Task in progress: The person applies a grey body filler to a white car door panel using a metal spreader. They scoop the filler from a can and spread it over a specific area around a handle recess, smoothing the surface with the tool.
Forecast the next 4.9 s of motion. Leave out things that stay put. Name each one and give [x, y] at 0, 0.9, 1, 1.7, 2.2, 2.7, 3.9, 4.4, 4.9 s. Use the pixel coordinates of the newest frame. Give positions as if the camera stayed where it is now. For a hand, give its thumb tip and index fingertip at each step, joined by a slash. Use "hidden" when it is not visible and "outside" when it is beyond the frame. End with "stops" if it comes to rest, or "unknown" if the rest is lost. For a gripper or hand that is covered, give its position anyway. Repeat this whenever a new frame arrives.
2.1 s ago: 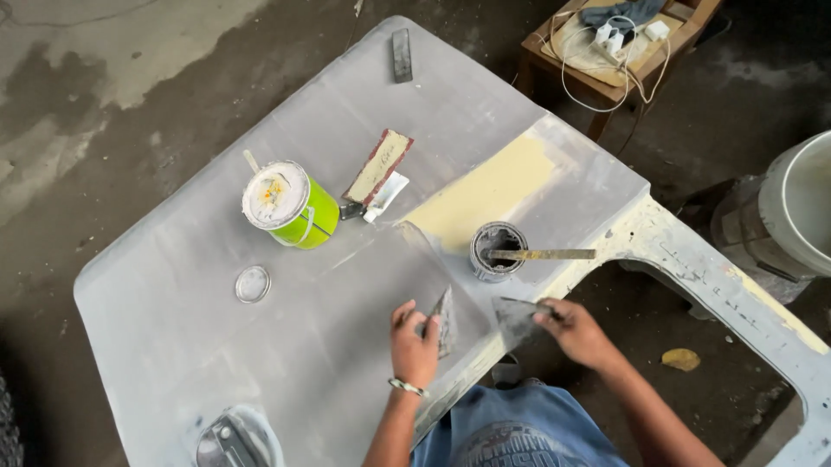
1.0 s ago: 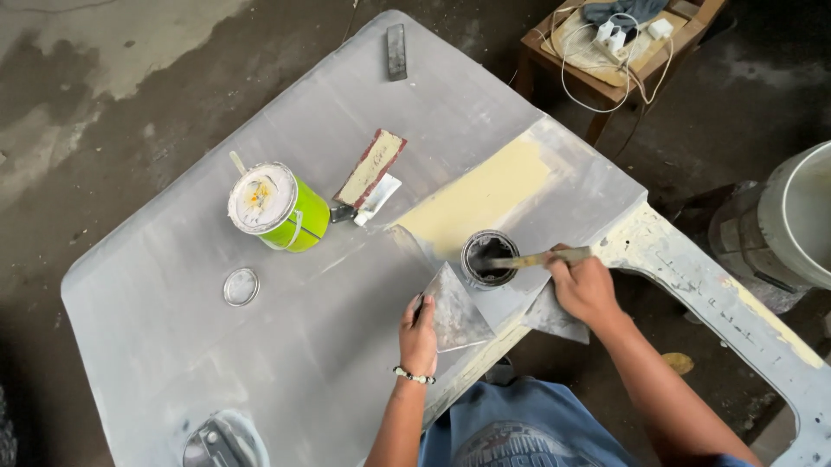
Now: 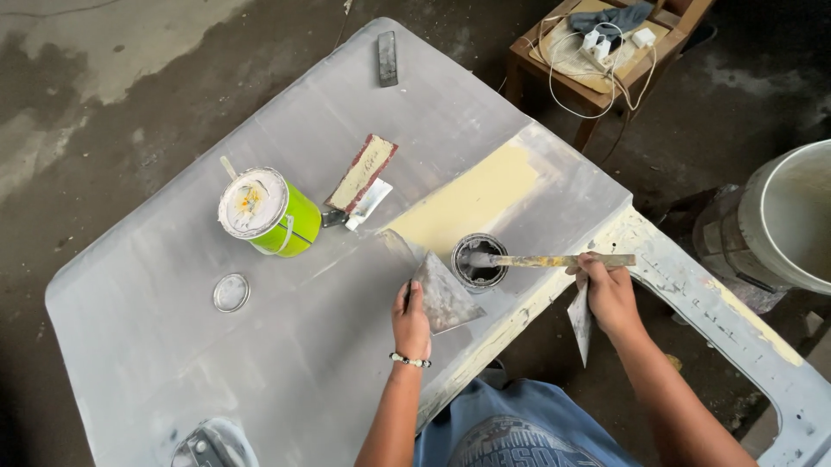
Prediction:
triangular metal spreader: [445, 297] [450, 288] [456, 282] [465, 269] [462, 270] [460, 270] [376, 368] outside outside
triangular metal spreader: [579, 322] [600, 339] [602, 341] [572, 378] [569, 394] [621, 381] [520, 363] outside outside
long flat stirring stick: [551, 261] [563, 257] [563, 259] [540, 301] [544, 318] [583, 286] [567, 200] hidden hidden
left hand: [414, 285]/[419, 281] [413, 276]/[419, 273] [420, 271]/[426, 267] [431, 256]/[439, 253] [427, 259]/[437, 257] [419, 257]/[430, 263] [331, 373]/[347, 361] outside outside
right hand: [586, 257]/[571, 272] [606, 255]/[585, 270] [607, 257]/[584, 272] [560, 325]/[544, 305] [560, 341]/[542, 327] [623, 316]/[602, 296] [502, 342]/[496, 333] outside outside

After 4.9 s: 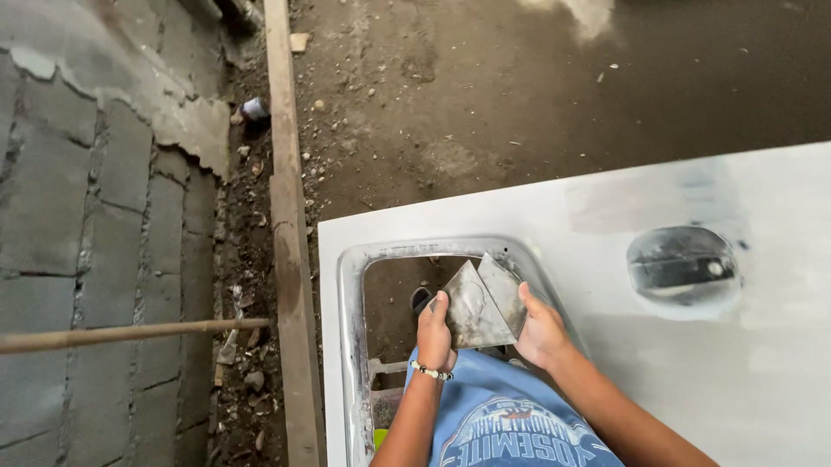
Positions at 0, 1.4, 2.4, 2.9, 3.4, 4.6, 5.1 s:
triangular metal spreader: [473, 311] [434, 246] [398, 303] [385, 294] [402, 303] [392, 317] [440, 318]
triangular metal spreader: [504, 291] [448, 218] [422, 253] [439, 292] [425, 275] [442, 295] [405, 268]
left hand: [442, 293]/[459, 290] [400, 247]/[418, 241] [365, 323]/[378, 304] [388, 316]/[378, 295] [427, 320]/[397, 308] [408, 341]/[392, 326] [422, 333]/[424, 325]
right hand: [524, 287]/[493, 286] [481, 219]/[489, 181] [442, 248]/[438, 248] [444, 287]/[431, 274] [429, 274]/[417, 270] [447, 296]/[431, 288] [411, 261]/[396, 252]

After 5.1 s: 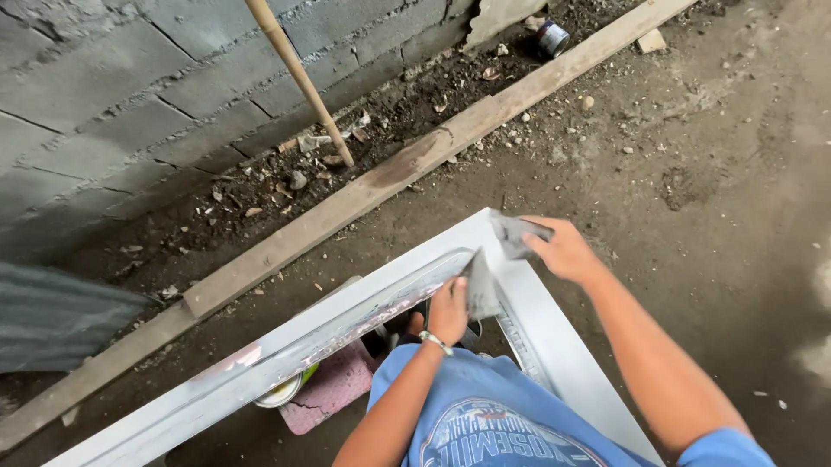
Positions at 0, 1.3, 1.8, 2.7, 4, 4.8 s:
triangular metal spreader: [480, 288] [456, 258] [444, 268] [454, 275] [520, 249] [587, 283]
triangular metal spreader: [515, 235] [468, 214] [487, 223] [536, 265] [667, 344] [689, 339]
left hand: [461, 280]/[464, 276] [433, 256]/[443, 249] [420, 265]/[429, 261] [429, 268]/[437, 263] [502, 235]/[509, 232] [574, 260]/[580, 259]
right hand: [528, 237]/[524, 219] [486, 213]/[468, 213] [501, 236]/[480, 228] [549, 279]/[523, 268] [678, 373]/[647, 347] [696, 351]/[690, 337]

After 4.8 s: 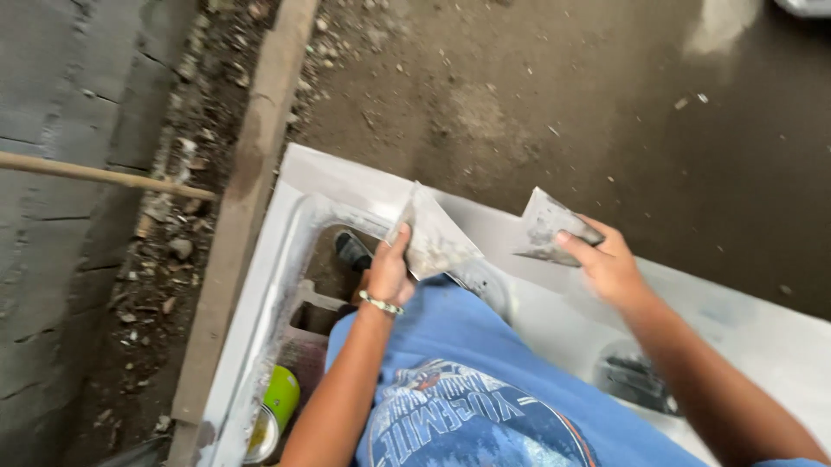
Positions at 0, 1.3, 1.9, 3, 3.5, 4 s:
triangular metal spreader: [435, 236] [390, 292] [352, 309] [409, 256] [349, 270] [338, 307]
triangular metal spreader: [551, 231] [481, 228] [458, 250] [474, 258] [467, 262] [352, 203]
left hand: [406, 225]/[418, 215] [355, 288]/[361, 272] [321, 311]/[322, 294] [382, 249]/[385, 235] [317, 268]/[322, 254] [306, 310]/[313, 297]
right hand: [559, 241]/[553, 227] [492, 229]/[487, 216] [468, 244]/[466, 243] [483, 268]/[479, 255] [476, 274]/[478, 259] [360, 207]/[340, 197]

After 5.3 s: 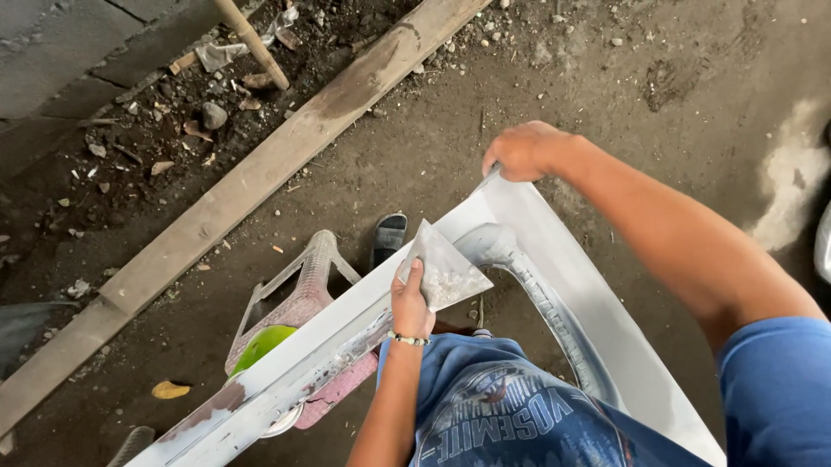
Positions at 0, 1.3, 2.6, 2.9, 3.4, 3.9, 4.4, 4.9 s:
triangular metal spreader: [445, 269] [442, 254] [459, 260] [475, 264] [500, 267] [509, 272] [556, 302] [673, 277]
triangular metal spreader: [491, 173] [508, 207] [577, 268] [595, 284] [634, 329] [657, 390] [690, 344] [712, 325]
left hand: [417, 262]/[421, 250] [417, 250]/[421, 237] [435, 253]/[438, 239] [450, 255]/[456, 243] [478, 251]/[485, 243] [492, 251]/[500, 241] [543, 278]/[551, 265] [665, 256]/[659, 247]
right hand: [508, 172]/[488, 175] [526, 226]/[491, 216] [590, 289]/[555, 276] [607, 309]/[574, 295] [644, 356]/[609, 335] [679, 419]/[629, 391] [693, 361]/[691, 336] [717, 347]/[715, 325]

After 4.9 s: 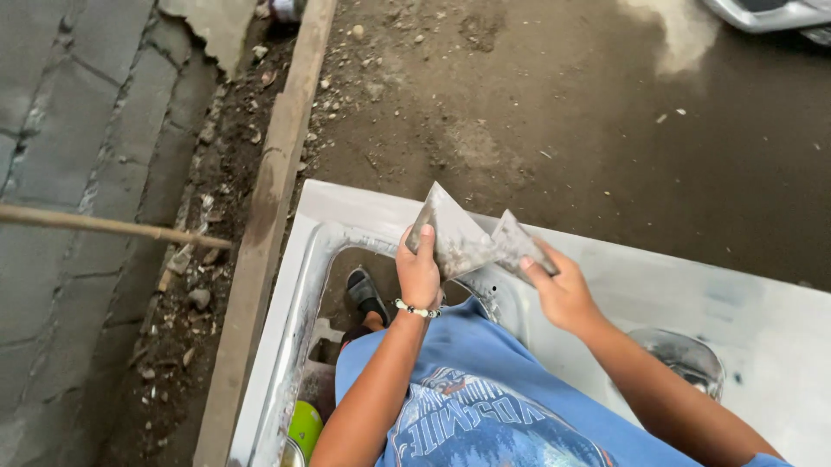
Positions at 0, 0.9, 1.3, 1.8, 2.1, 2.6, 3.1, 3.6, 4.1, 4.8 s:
triangular metal spreader: [453, 235] [495, 203] [490, 204] [468, 198] [467, 197] [448, 182] [443, 181] [446, 181] [445, 182] [439, 181]
triangular metal spreader: [517, 246] [509, 248] [529, 254] [580, 219] [580, 220] [502, 202] [582, 222] [506, 219] [582, 252] [495, 231]
left hand: [426, 227]/[433, 220] [479, 209]/[492, 199] [470, 210]/[485, 199] [455, 188]/[463, 192] [454, 184]/[463, 191] [433, 168]/[441, 174] [428, 168]/[437, 175] [430, 167]/[438, 173] [429, 167]/[439, 174] [423, 166]/[433, 172]
right hand: [526, 262]/[525, 243] [509, 252]/[517, 240] [534, 259]/[542, 254] [574, 233]/[582, 225] [570, 240]/[582, 227] [496, 221]/[507, 204] [570, 238]/[581, 230] [494, 240]/[518, 221] [571, 272]/[584, 257] [490, 245]/[508, 230]

